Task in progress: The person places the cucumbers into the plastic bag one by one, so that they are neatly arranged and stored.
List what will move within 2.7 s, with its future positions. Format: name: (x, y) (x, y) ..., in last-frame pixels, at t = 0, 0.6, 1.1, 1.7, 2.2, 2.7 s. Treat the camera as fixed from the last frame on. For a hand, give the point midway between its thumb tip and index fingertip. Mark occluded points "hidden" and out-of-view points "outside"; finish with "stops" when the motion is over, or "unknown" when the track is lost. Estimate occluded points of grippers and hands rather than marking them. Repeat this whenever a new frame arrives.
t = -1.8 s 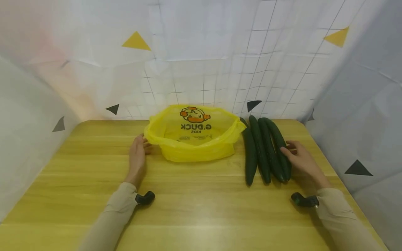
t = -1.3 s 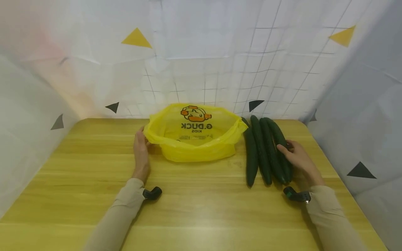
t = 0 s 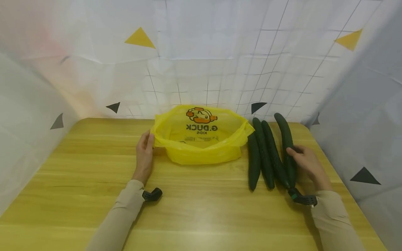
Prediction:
curved dark green cucumber: (288, 146) (294, 138) (305, 120) (299, 104) (292, 87) (276, 84)
right hand: (295, 146) (302, 138) (308, 126) (299, 114) (288, 101) (272, 95)

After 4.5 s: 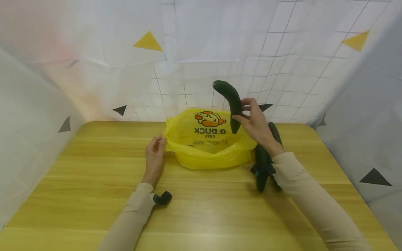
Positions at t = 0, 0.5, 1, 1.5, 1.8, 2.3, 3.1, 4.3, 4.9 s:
curved dark green cucumber: (234, 102) (230, 107) (226, 113) (223, 116) (219, 119) (215, 123) (213, 127) stops
right hand: (241, 110) (238, 113) (235, 116) (232, 119) (229, 121) (224, 124) (221, 127) stops

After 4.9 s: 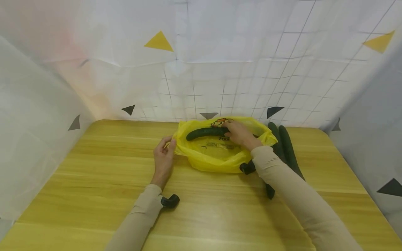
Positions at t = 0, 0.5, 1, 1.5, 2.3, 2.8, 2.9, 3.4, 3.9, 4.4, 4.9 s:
right hand: (227, 131) (227, 131) (227, 131) (227, 131) (228, 131) (231, 131) (231, 131) (241, 132) (245, 143) (254, 148) (278, 143)

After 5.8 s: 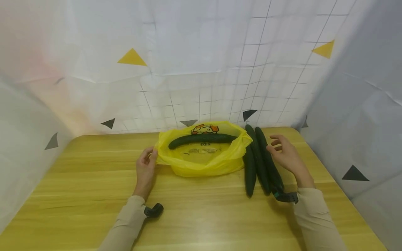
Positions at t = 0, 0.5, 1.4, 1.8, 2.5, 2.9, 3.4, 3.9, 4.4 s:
long dark green cucumber: (269, 162) (269, 162) (270, 162) (270, 162) (269, 160) (268, 158) (270, 155) (270, 147) (271, 137)
right hand: (273, 141) (272, 148) (270, 152) (271, 152) (274, 150) (275, 148) (278, 144) (281, 137) (283, 131)

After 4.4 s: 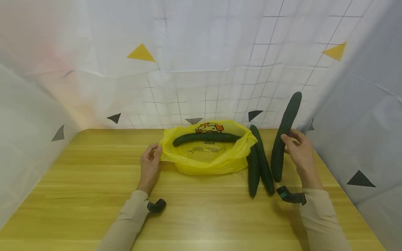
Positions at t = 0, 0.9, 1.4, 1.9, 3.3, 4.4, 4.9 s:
long dark green cucumber: (281, 137) (283, 119) (282, 111) (281, 106) (246, 104) (225, 122) (221, 127)
right hand: (289, 132) (286, 119) (283, 115) (279, 112) (246, 113) (229, 123) (223, 126)

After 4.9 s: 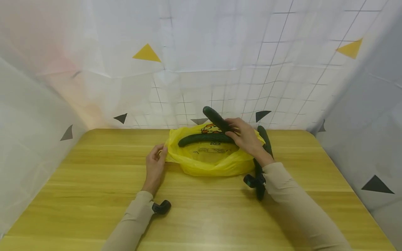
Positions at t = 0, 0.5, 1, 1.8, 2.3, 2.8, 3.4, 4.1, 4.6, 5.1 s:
long dark green cucumber: (227, 128) (222, 131) (219, 135) (215, 138) (213, 140) (213, 143) stops
right hand: (230, 127) (225, 131) (222, 134) (219, 138) (217, 140) (217, 143) (218, 144) stops

